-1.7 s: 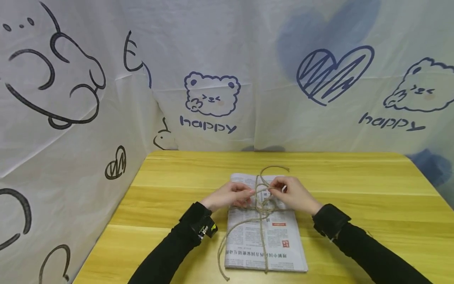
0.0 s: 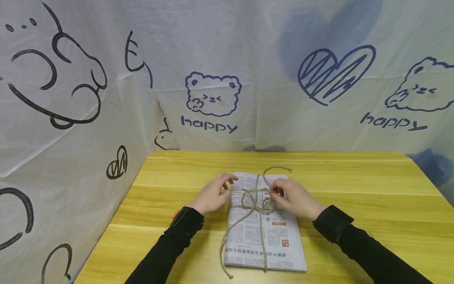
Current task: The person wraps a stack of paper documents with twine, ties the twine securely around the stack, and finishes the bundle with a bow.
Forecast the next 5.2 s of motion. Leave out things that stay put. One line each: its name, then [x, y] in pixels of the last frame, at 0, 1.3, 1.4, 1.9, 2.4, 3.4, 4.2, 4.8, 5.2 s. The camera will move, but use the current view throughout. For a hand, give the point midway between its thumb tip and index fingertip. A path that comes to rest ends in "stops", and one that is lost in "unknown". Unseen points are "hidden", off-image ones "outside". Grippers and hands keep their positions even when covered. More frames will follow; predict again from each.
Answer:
left hand: [235, 183] [225, 178] [223, 177] [187, 181] [188, 191] [228, 195] [222, 200] [227, 205] [218, 201]
right hand: [266, 192] [291, 190] [296, 190] [325, 193] [320, 198] [288, 201] [296, 210] [294, 213] [300, 208]

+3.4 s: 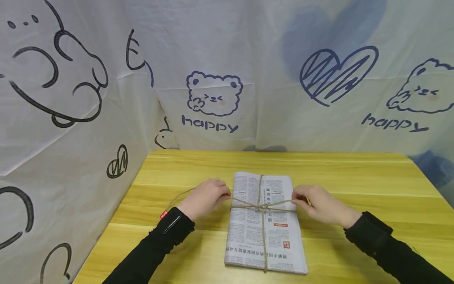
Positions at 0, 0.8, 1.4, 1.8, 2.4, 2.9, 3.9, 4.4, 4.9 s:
left hand: [229, 195] [223, 200] [228, 205] [218, 201] [221, 203] [223, 205] [254, 183] [239, 190] [239, 185]
right hand: [289, 201] [296, 211] [294, 214] [300, 209] [303, 211] [303, 212] [304, 213] stops

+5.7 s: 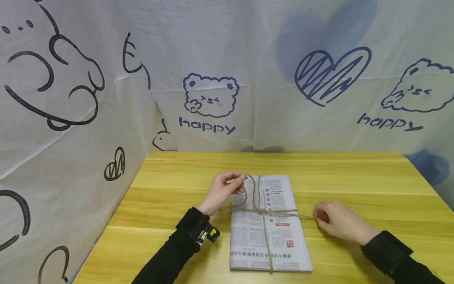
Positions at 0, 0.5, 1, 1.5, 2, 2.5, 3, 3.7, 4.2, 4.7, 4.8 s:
left hand: [243, 177] [238, 179] [240, 181] [237, 181] [242, 180] [241, 177] [240, 185] [221, 181] unknown
right hand: [309, 216] [306, 191] [270, 169] [274, 191] [262, 184] [261, 183] [268, 186] [270, 186] [268, 186] stops

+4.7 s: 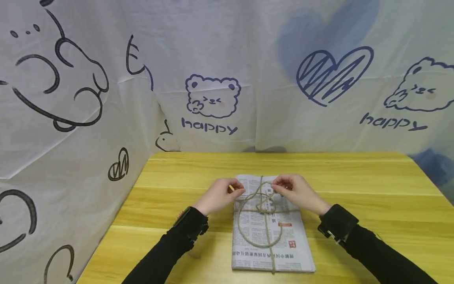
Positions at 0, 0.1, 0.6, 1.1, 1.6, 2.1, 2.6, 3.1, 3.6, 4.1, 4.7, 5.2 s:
left hand: [242, 188] [249, 186] [251, 182] [246, 183] [238, 178] [236, 178] [239, 180] [239, 180] [238, 182] [238, 182] [240, 187] [242, 192]
right hand: [268, 185] [268, 185] [264, 192] [251, 244] [284, 242] [308, 240] [259, 226] [262, 210] [264, 204] [264, 207] [261, 198] [258, 199]

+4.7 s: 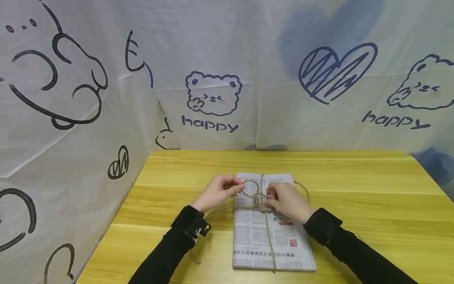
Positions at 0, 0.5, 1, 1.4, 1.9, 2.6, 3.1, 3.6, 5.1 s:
left hand: [241, 186] [243, 190] [238, 189] [236, 189] [236, 191] [241, 209] [244, 216] [250, 227] [260, 182]
right hand: [262, 197] [259, 197] [260, 199] [261, 202] [266, 198] [265, 193] [269, 189] stops

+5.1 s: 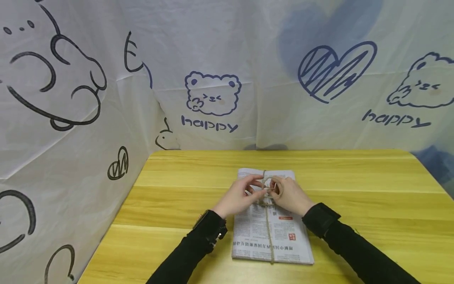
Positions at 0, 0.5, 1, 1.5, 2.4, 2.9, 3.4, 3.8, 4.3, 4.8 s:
left hand: [260, 182] [262, 214] [262, 230] [263, 226] [251, 181] [258, 184] [257, 183] [259, 185] [256, 186] [252, 186]
right hand: [266, 189] [268, 186] [266, 179] [263, 178] [263, 180] [265, 179] [266, 179] [267, 179] [270, 188] [272, 199]

